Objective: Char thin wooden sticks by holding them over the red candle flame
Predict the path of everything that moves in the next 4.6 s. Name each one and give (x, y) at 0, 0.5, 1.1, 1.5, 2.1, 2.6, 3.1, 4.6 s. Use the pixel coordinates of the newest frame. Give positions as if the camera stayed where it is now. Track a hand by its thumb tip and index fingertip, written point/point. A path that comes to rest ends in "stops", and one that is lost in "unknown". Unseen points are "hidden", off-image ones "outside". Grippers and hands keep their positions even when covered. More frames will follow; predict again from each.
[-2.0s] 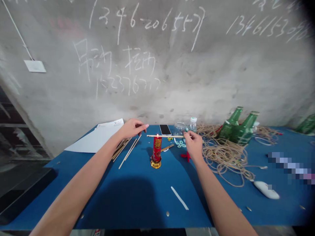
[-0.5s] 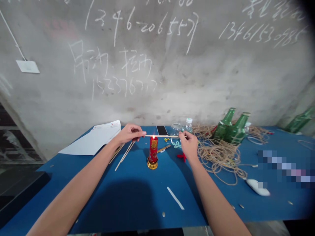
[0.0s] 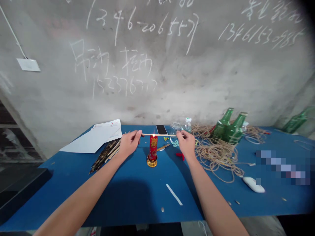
thin wooden stick with scorch marks: (161, 135) (161, 135) (159, 135) (157, 135) (156, 135) (154, 135) stops
left hand: (141, 132)/(143, 139) (141, 133)/(141, 140) (138, 132)/(138, 140) (138, 132)/(136, 141) (135, 132)/(135, 141) (134, 131)/(134, 141) (133, 130)/(133, 141) (130, 129)/(131, 140)
right hand: (178, 131)/(182, 140) (178, 131)/(183, 140) (175, 131)/(180, 141) (175, 132)/(179, 141) (173, 132)/(178, 141) (172, 132)/(177, 142) (172, 132)/(177, 142) (169, 133)/(172, 142)

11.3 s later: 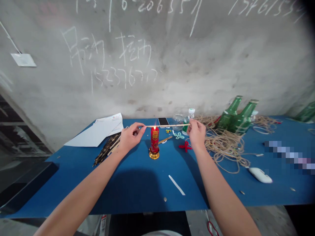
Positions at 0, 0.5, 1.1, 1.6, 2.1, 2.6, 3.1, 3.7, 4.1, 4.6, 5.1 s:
bunch of plain pale wooden sticks: (115, 147) (115, 147) (115, 147) (115, 147) (115, 147) (126, 142) (123, 140) stops
left hand: (144, 128)/(143, 128) (144, 128)/(143, 128) (142, 127)/(143, 128) (144, 131)/(146, 131) (142, 139)/(143, 137) (137, 138)/(131, 132) (130, 138)/(128, 132) (129, 136)/(129, 131) (137, 135)/(138, 132) (141, 139)/(142, 137) (141, 139)/(142, 138)

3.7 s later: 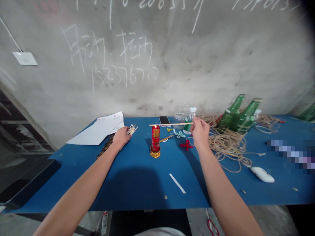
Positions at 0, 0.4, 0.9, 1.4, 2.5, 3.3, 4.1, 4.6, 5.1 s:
thin wooden stick with scorch marks: (172, 124) (173, 124) (174, 124) (174, 125) (173, 124) (175, 124) (176, 122) (176, 121) (172, 116)
left hand: (130, 135)/(130, 129) (138, 134)/(139, 131) (142, 138)/(143, 136) stops
right hand: (192, 117)/(196, 126) (193, 117)/(197, 126) (194, 117)/(196, 125) (194, 116)/(197, 125) (196, 115)/(199, 128) (196, 115)/(199, 127) (198, 113)/(200, 125) (202, 112)/(201, 125) (198, 113)/(194, 124)

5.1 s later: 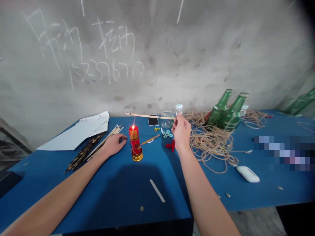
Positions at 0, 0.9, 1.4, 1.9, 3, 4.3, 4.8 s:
thin wooden stick with scorch marks: (152, 116) (152, 122) (154, 126) (153, 124) (156, 126) (154, 123) (154, 123)

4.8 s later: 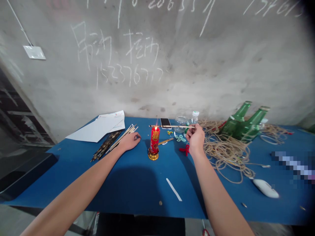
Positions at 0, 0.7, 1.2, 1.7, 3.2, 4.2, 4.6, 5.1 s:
thin wooden stick with scorch marks: (173, 126) (174, 127) (175, 128) (174, 128) (173, 127) (167, 128) stops
right hand: (197, 122)/(191, 127) (198, 123)/(193, 127) (198, 124)/(194, 128) (197, 124)/(192, 128) (197, 122)/(191, 127) (193, 121)/(186, 129) (192, 121)/(186, 131) (191, 121)/(184, 129)

